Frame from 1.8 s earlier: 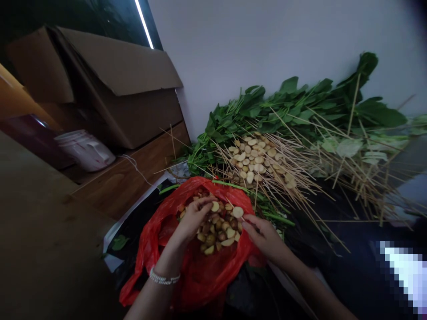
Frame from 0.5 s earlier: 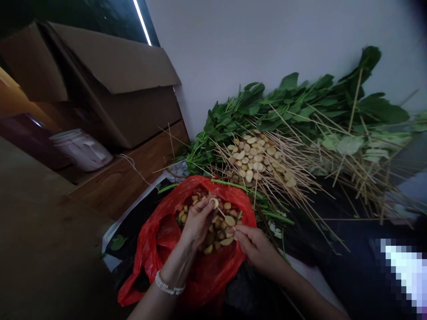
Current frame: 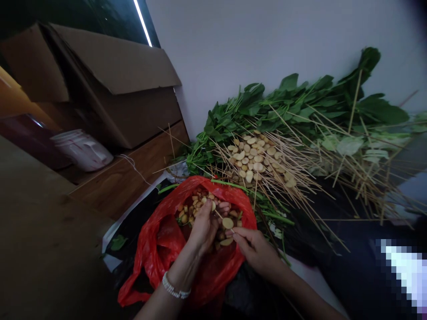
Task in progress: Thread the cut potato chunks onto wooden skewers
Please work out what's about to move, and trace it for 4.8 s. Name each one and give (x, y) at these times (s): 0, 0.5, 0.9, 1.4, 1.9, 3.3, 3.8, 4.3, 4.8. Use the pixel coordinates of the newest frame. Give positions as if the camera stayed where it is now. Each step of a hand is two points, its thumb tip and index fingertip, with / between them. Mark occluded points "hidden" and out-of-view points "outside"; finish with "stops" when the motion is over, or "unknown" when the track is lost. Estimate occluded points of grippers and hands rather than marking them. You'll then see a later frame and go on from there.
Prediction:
wooden skewer: (238, 235) (238, 236) (236, 230) (233, 231) (245, 218) (243, 219) (233, 233) (232, 234) (231, 235)
round potato slice: (228, 223) (228, 224) (228, 219) (222, 213) (233, 195) (231, 197) (217, 213) (215, 214) (215, 216)
round potato slice: (213, 205) (216, 208) (224, 210) (212, 205) (225, 188) (225, 190) (209, 206) (207, 207) (206, 209)
left hand: (213, 198)/(218, 203) (218, 199)/(221, 206) (219, 199)/(231, 208) (223, 200)/(222, 199) (228, 233)/(228, 228) (220, 225)/(221, 220) (196, 196)/(198, 192) (196, 194)/(197, 190) (199, 196)/(200, 191)
right hand: (233, 233)/(226, 241) (235, 236)/(230, 246) (238, 234)/(229, 226) (235, 234)/(229, 237) (245, 220)/(238, 224) (244, 221)/(235, 221) (233, 235)/(225, 236) (233, 237)/(223, 239) (232, 239)/(222, 240)

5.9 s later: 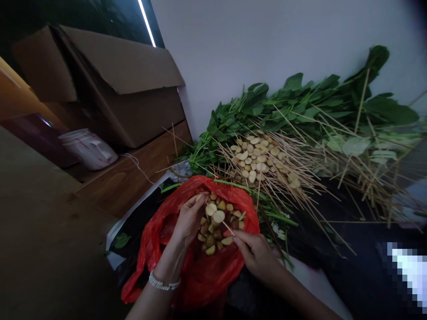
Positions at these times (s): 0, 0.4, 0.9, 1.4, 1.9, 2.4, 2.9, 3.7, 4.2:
wooden skewer: (234, 236) (233, 234) (234, 233) (234, 229) (236, 232) (234, 235) (236, 232) (234, 232) (236, 225)
round potato slice: (211, 210) (210, 207) (214, 205) (214, 202) (216, 205) (216, 207) (217, 205) (216, 207) (219, 203)
oval potato slice: (203, 199) (203, 197) (210, 196) (208, 194) (211, 197) (210, 199) (213, 196) (210, 196) (213, 193)
left hand: (207, 197)/(208, 194) (202, 190)/(208, 192) (211, 190)/(214, 192) (206, 187)/(213, 187) (205, 186)/(212, 192) (208, 187)/(214, 196) (207, 186)/(216, 192) (227, 207)/(237, 217) unknown
right hand: (235, 238)/(225, 242) (235, 237)/(229, 246) (236, 237)/(233, 248) (235, 233)/(233, 239) (236, 236)/(229, 231) (235, 236)/(230, 249) (238, 237)/(230, 241) (237, 242)/(227, 243) (239, 236)/(229, 235)

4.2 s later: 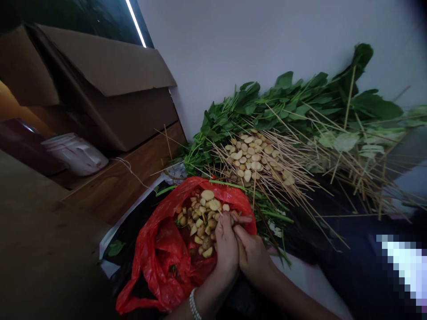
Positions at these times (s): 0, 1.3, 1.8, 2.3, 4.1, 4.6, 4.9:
wooden skewer: (232, 226) (231, 239) (230, 241) (230, 247) (231, 242) (234, 235) (247, 221)
round potato slice: hidden (223, 229) (222, 230) (222, 235) (223, 231) (227, 224) (240, 210)
round potato slice: (215, 204) (215, 218) (213, 221) (214, 225) (216, 221) (219, 214) (234, 199)
oval potato slice: (207, 195) (204, 201) (199, 204) (204, 206) (208, 208) (212, 205) (226, 190)
right hand: (235, 238)/(225, 237) (233, 243)/(229, 250) (234, 246)/(230, 253) (231, 250)/(226, 258) (232, 245)/(229, 256) (235, 238)/(231, 247) (245, 225)/(242, 234)

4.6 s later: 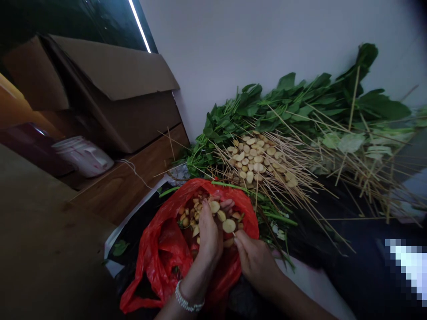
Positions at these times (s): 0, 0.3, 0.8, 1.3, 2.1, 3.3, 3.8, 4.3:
wooden skewer: (236, 237) (249, 223) (247, 222) (243, 234) (290, 166) hidden hidden hidden
round potato slice: (229, 226) (242, 211) (241, 211) (213, 199) hidden hidden hidden hidden
round potato slice: (222, 216) (236, 200) (235, 201) (207, 192) hidden hidden hidden hidden
oval potato slice: (214, 206) (228, 191) (228, 191) (200, 185) hidden hidden hidden hidden
wooden skewer: hidden hidden hidden hidden hidden (344, 199) (381, 200) (304, 216)
left hand: (204, 200)/(219, 199) (201, 201)/(208, 202) (233, 229)/(235, 223) unknown
right hand: (237, 240)/(233, 249) (247, 227)/(245, 236) (246, 224)/(242, 233) (245, 238)/(242, 250) (290, 163)/(287, 168) (346, 211)/(335, 206) (381, 204)/(368, 204) (300, 220)/(280, 205)

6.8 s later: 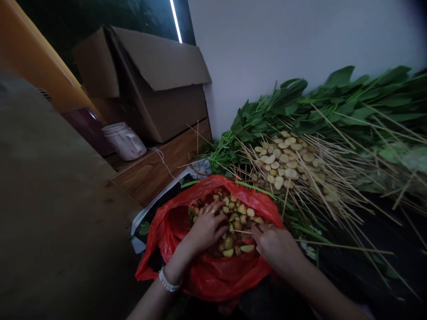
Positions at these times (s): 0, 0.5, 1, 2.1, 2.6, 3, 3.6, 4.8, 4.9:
wooden skewer: (304, 242) (306, 241) (310, 239) (319, 238) (318, 237) (320, 241) (333, 264) (352, 302) (355, 304)
potato chunk: hidden hidden hidden hidden hidden hidden (252, 208) (274, 223) (277, 223)
left hand: (225, 226)/(228, 219) (210, 207)/(215, 204) (213, 207)/(217, 207) (231, 196)/(234, 194) (231, 201)/(234, 201) (230, 210)/(228, 207) (255, 211)/(253, 210) (275, 223)/(270, 218) (278, 225)/(272, 218)
right hand: (263, 238)/(254, 234) (266, 235)/(256, 231) (268, 232)/(260, 225) (278, 219)/(277, 219) (277, 217)/(276, 219) (268, 218)/(273, 220) (287, 232)/(279, 221) (324, 274)/(296, 244) (326, 275)/(297, 245)

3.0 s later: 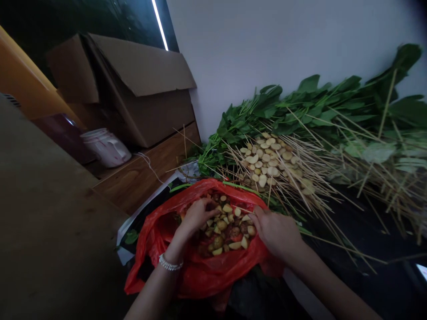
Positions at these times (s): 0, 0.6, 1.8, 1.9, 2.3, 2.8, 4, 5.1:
wooden skewer: (298, 232) (309, 252) (322, 283) (325, 284) (318, 285) (290, 282) (284, 287) (284, 277)
potato chunk: hidden (238, 207) (258, 219) (260, 219) (260, 220) (250, 232) (262, 252) (268, 254)
left hand: (218, 210)/(217, 208) (241, 210)/(240, 209) (258, 219)/(254, 215) (260, 220)/(256, 215) (263, 223)/(259, 216) (244, 229)/(249, 228) (251, 239)/(266, 241) (246, 236)/(249, 226)
right hand: (253, 215)/(259, 217) (270, 227)/(264, 217) (300, 261)/(277, 237) (302, 262)/(278, 237) (298, 268)/(276, 239) (284, 274)/(265, 252) (281, 274)/(265, 261) (277, 278)/(268, 264)

